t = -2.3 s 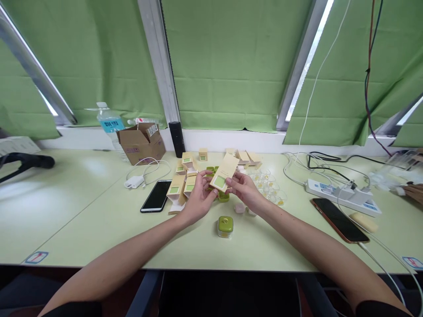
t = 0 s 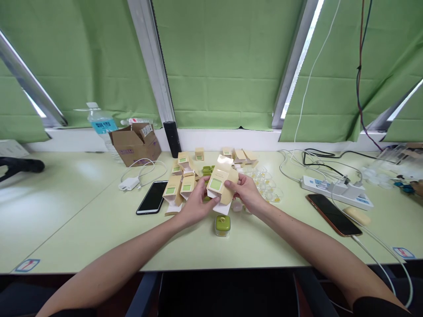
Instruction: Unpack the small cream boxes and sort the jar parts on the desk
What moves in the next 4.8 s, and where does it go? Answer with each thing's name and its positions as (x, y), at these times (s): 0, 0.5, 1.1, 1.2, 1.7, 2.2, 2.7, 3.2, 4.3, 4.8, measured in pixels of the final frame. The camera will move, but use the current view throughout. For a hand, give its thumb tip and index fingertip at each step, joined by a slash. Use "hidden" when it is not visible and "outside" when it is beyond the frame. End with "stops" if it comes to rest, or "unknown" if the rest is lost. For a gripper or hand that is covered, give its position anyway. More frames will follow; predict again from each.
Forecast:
small cream box with green label: (222, 181) (217, 185) (180, 180) stops
green square jar lid: (222, 223) (222, 223) (222, 223) (222, 223) (222, 223) (222, 223) (222, 216) (223, 213) (207, 186) (206, 186)
clear square jar base: (222, 232) (222, 232) (222, 232) (222, 232) (222, 232) (222, 233) hidden hidden (224, 216) (237, 204)
small yellow ring pin: (223, 221) (223, 221) (223, 221) (223, 221) (223, 221) hidden hidden hidden (207, 178) (207, 178)
left hand: (223, 197)/(215, 180) (211, 181)/(205, 188) (175, 171)/(165, 175) (175, 164)/(165, 171) (180, 166)/(170, 173) (216, 232)/(219, 216) (226, 227)/(223, 215) (228, 223)/(225, 212) (209, 190)/(204, 182) (209, 189)/(204, 183)
right hand: (224, 181)/(225, 180) (222, 183)/(223, 178) (228, 181)/(229, 178) (227, 182)/(229, 178) (227, 185)/(228, 181) (222, 220)/(225, 217) (226, 213)/(225, 216) (226, 209)/(227, 212) (223, 214)/(223, 211) (247, 209)/(245, 218)

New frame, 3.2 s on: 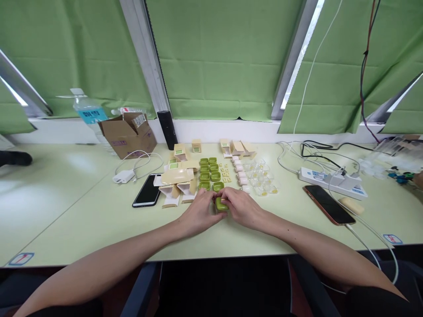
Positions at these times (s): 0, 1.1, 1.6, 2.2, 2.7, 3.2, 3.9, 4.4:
green square jar lid: (221, 204) (204, 178) (203, 178) (210, 182) (214, 184) (218, 187) stops
clear square jar base: hidden (222, 208) (235, 196) (265, 202) (267, 201) stops
white cylindrical jar insert: hidden (206, 186) (206, 186) (213, 189) (219, 188) (223, 192) (223, 196) (226, 187)
left hand: (226, 214)/(222, 204) (206, 182)/(201, 175) (207, 182)/(201, 175) (213, 184)/(206, 180) (221, 178)/(215, 184) (221, 192)/(220, 184) (223, 195)/(221, 193) (221, 196)/(221, 183)
right hand: (224, 200)/(225, 203) (221, 206)/(220, 203) (244, 201)/(243, 210) (276, 194)/(271, 196) (221, 196)/(219, 182) (226, 195)/(221, 191) (225, 199)/(217, 189) (228, 191)/(223, 182)

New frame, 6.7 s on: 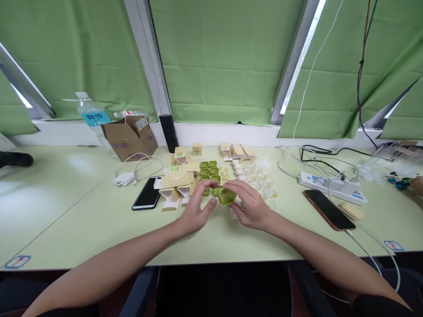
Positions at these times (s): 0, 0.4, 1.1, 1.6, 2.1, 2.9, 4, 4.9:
green square jar lid: (227, 196) (225, 200) (225, 204) (225, 200) (224, 199) (222, 205) (216, 197) (207, 205)
small yellow ring pin: hidden hidden hidden hidden hidden hidden (228, 196) (228, 183)
left hand: (219, 199)/(220, 185) (221, 198)/(223, 201) (222, 202)/(219, 206) (220, 196)/(220, 202) (220, 201)/(226, 186) (224, 208)/(231, 196) (222, 200)/(223, 195) (211, 216)/(204, 213)
right hand: (228, 202)/(221, 188) (225, 208)/(222, 192) (226, 209)/(220, 194) (227, 206)/(222, 192) (224, 208)/(222, 193) (228, 202)/(222, 207) (234, 195)/(234, 199) (234, 180)/(232, 187)

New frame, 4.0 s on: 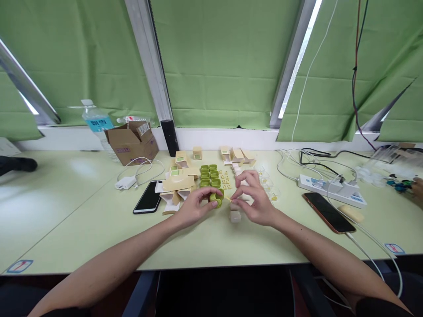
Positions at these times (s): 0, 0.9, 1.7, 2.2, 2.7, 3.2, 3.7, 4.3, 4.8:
green square jar lid: (215, 200) (208, 209) stops
small yellow ring pin: (228, 199) (228, 186) (226, 194) (226, 194) (226, 194) (226, 194) hidden hidden hidden
small cream box with green label: (197, 153) (197, 153) (197, 153) (197, 153) (200, 152) (226, 131) (225, 215) (214, 231) (209, 227)
left hand: (221, 204)/(223, 198) (211, 220)/(205, 216) (204, 214)/(200, 214) (197, 150)/(197, 140) (212, 160)/(206, 155) (222, 138)/(223, 134) (217, 213)/(216, 194) (214, 243)/(215, 209) (211, 242)/(207, 213)
right hand: (233, 198)/(234, 202) (234, 184)/(232, 190) (272, 172)/(270, 177) (269, 175)/(267, 181) (266, 177)/(264, 181) (262, 177)/(258, 175) (228, 226)/(215, 201) (219, 224)/(209, 214) (215, 231)/(205, 213)

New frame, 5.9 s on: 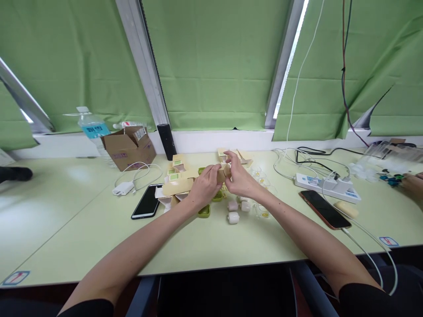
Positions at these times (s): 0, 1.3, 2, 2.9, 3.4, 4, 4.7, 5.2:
small cream box with green label: (223, 174) (220, 174) (214, 167) (208, 159) (224, 150) (221, 157) stops
green square jar lid: hidden hidden (234, 164) (216, 220) stops
clear square jar base: hidden hidden (231, 170) (216, 229) stops
left hand: (218, 181)/(222, 167) (215, 182)/(221, 164) (208, 177)/(211, 159) (202, 159)/(205, 151) (216, 159)/(214, 144) (224, 172)/(218, 154) (220, 179)/(215, 154) (220, 167)/(221, 154)
right hand: (228, 181)/(224, 155) (228, 174)/(231, 182) (238, 158)/(242, 164) (218, 179)/(221, 180) (223, 153)/(223, 153) (221, 160)/(224, 160) (222, 157)/(226, 157) (225, 154)/(227, 158)

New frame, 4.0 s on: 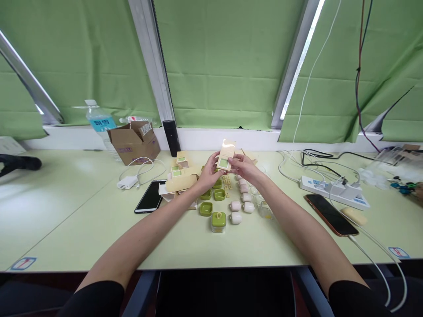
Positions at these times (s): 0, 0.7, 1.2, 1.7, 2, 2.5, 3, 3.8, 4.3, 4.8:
small cream box with green label: (225, 156) (225, 155) (228, 154) (223, 157) (223, 158) (222, 158) (222, 156) (229, 148) (213, 149) (214, 155)
left hand: (228, 171)/(222, 153) (224, 178)/(220, 152) (224, 165)/(226, 152) (230, 173)/(219, 153) (229, 174)/(219, 153) (233, 175)/(218, 153) (229, 172)/(223, 154) (225, 155)/(220, 154) (213, 144)/(209, 145) (213, 135)/(209, 129)
right hand: (225, 159)/(229, 158) (227, 155)/(230, 156) (230, 153)/(232, 157) (222, 157)/(231, 158) (222, 156)/(229, 159) (222, 154)/(224, 163) (221, 161)/(223, 161) (226, 156)/(229, 157) (253, 162)/(256, 159) (251, 167)/(251, 167)

